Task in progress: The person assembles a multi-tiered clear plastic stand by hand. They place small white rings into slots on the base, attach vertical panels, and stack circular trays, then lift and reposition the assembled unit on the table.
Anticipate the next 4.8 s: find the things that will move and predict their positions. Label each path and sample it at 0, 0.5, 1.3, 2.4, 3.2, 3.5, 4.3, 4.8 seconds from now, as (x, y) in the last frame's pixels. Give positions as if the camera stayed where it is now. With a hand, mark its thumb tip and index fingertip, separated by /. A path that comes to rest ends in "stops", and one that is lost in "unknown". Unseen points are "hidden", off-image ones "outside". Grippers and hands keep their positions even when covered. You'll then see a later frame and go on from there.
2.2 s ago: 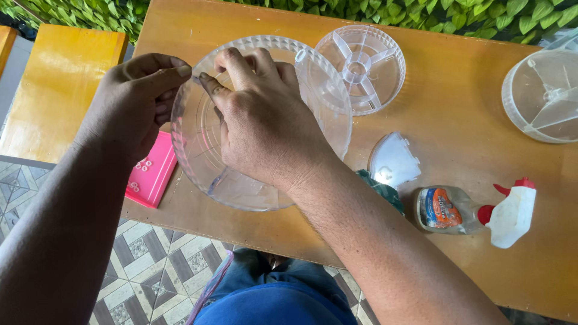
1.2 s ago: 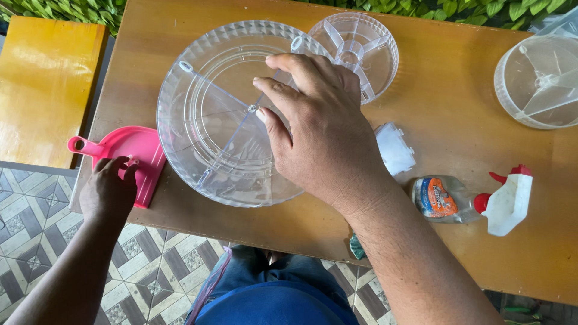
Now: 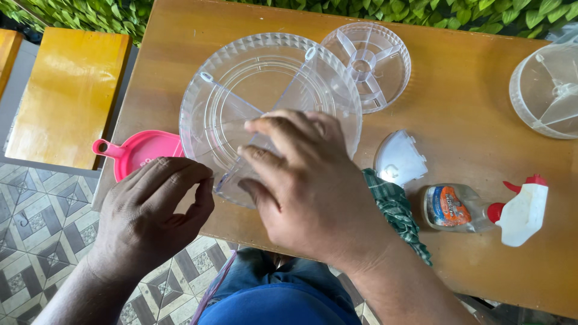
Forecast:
left hand: (203, 181)/(203, 175) (197, 188)/(203, 175) (204, 186)/(207, 171) (204, 190)/(205, 176) (188, 189)/(203, 179) (186, 200)/(207, 186) (213, 218)/(218, 207) (198, 164)/(252, 185)
right hand: (246, 188)/(250, 160) (243, 190)/(234, 178) (247, 190)/(233, 171) (240, 206)/(229, 184) (241, 197)/(231, 188) (237, 197)/(228, 180) (335, 221)/(332, 206) (358, 141)/(335, 163)

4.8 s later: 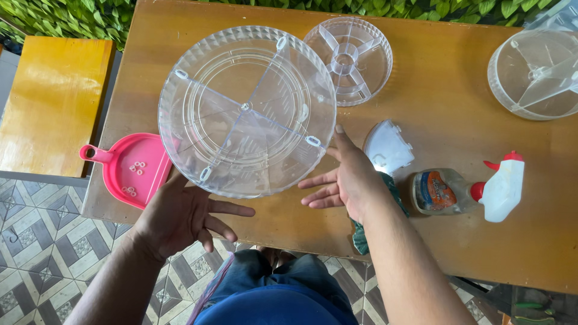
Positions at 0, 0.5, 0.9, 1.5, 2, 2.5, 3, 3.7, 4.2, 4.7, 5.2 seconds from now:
clear plastic stand with round base and cross panels: (247, 110) (238, 108) (216, 130) (260, 91) (248, 92) (247, 109) (244, 116) stops
small white ring: (206, 173) (195, 178) (197, 201) hidden hidden hidden hidden hidden hidden hidden hidden
left hand: (184, 159)/(240, 179) (200, 162)/(215, 153) (188, 161)/(207, 151) (200, 186)/(212, 178) (213, 185)/(216, 172) (207, 185)/(210, 173) (204, 192)/(209, 178) stops
right hand: (339, 128)/(321, 152) (297, 141)/(289, 143) (297, 127)/(286, 109) (295, 106)/(305, 90) (286, 125)/(290, 119) (285, 137)/(291, 128) (289, 180)/(295, 177) (290, 184)/(294, 178) stops

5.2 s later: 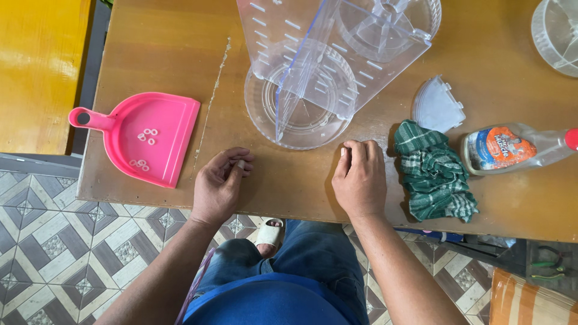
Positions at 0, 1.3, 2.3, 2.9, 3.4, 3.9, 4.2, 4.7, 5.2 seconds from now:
clear quarter-circle shelf: (437, 106) (440, 97) (396, 105) (386, 149) (320, 133) (318, 122) (317, 121) (314, 119) (331, 113)
left hand: (241, 164)/(247, 153) (239, 165)/(246, 155) (240, 167)/(246, 157) (239, 167)/(243, 156) (249, 159)/(249, 137) (272, 143)/(274, 128) (272, 141)/(274, 128) (282, 141)/(279, 132) (249, 149)/(253, 139)
right hand: (344, 151)/(347, 145) (415, 120)/(424, 118) (417, 113)/(422, 109) (395, 160)/(415, 151) (328, 143)/(332, 134) (323, 131)/(330, 124) (321, 130)/(330, 122) (319, 124)/(323, 114) (329, 119)/(325, 122)

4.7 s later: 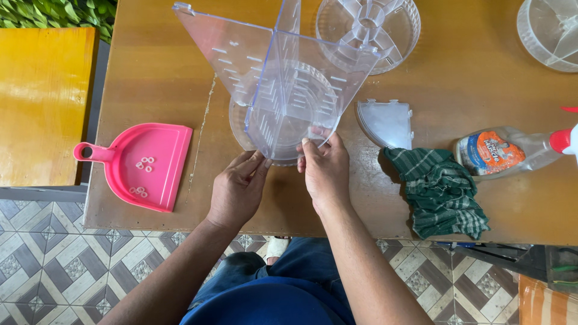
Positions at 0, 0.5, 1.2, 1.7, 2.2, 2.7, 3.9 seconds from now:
clear plastic stand with round base and cross panels: (281, 86) (291, 89) stops
clear quarter-circle shelf: (300, 137) (316, 131) stops
left hand: (268, 161)/(265, 153) (237, 172)/(240, 161) (147, 171)/(146, 170) (236, 145)/(236, 144) (283, 128)/(277, 116) (287, 128)/(282, 113) (188, 149)/(185, 146)
right hand: (305, 142)/(309, 131) (315, 137)/(312, 139) (311, 159)/(319, 140) (310, 156)/(313, 143) (308, 153)/(310, 144) stops

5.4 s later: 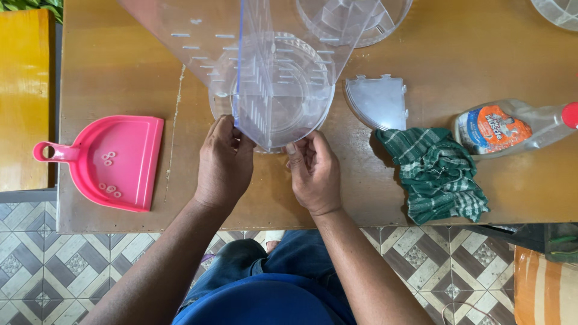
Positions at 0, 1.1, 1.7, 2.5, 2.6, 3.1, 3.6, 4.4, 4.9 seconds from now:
clear plastic stand with round base and cross panels: (266, 68) (264, 69) (263, 71) (265, 70) (265, 70) (241, 75) (246, 77) (242, 82) (243, 89)
clear quarter-circle shelf: (299, 114) (296, 114) (294, 116) (284, 99) stops
clear quarter-circle shelf: (378, 101) (378, 101) (378, 101) (378, 101) (378, 101) (375, 97) (363, 101) (363, 111) (297, 163)
left hand: (251, 131)/(244, 129) (253, 144)/(252, 143) (257, 156)/(258, 145) (238, 168)/(239, 145) (235, 173)/(236, 141) (275, 165)/(265, 164) (218, 172)/(208, 157) (219, 163)/(215, 151) (227, 166)/(225, 165)
right hand: (287, 144)/(290, 137) (285, 145)/(287, 137) (285, 145)/(287, 136) (293, 146)/(293, 138) (314, 146)/(318, 138) (365, 129)/(370, 122) (359, 125)/(360, 125) (377, 142)/(384, 133) (300, 187)/(310, 187)

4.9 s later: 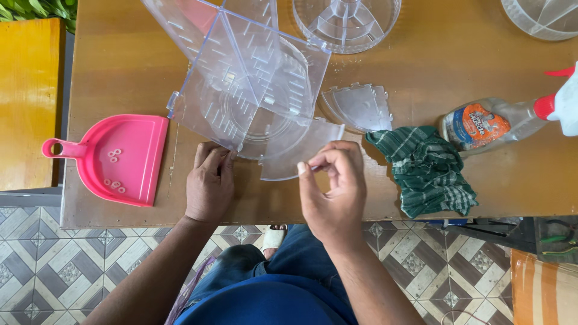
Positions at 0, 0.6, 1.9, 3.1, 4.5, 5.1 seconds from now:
clear quarter-circle shelf: (298, 147) (270, 129) (268, 123) stops
left hand: (233, 155)/(231, 154) (233, 153)/(231, 153) (233, 153)/(233, 151) (147, 157)/(142, 150) (212, 115)/(212, 114) (232, 98)/(233, 94)
right hand: (301, 167)/(310, 166) (271, 149)/(280, 147) (264, 140)/(275, 137) (302, 161)/(307, 146) (287, 131)/(282, 131) (272, 126)/(269, 129)

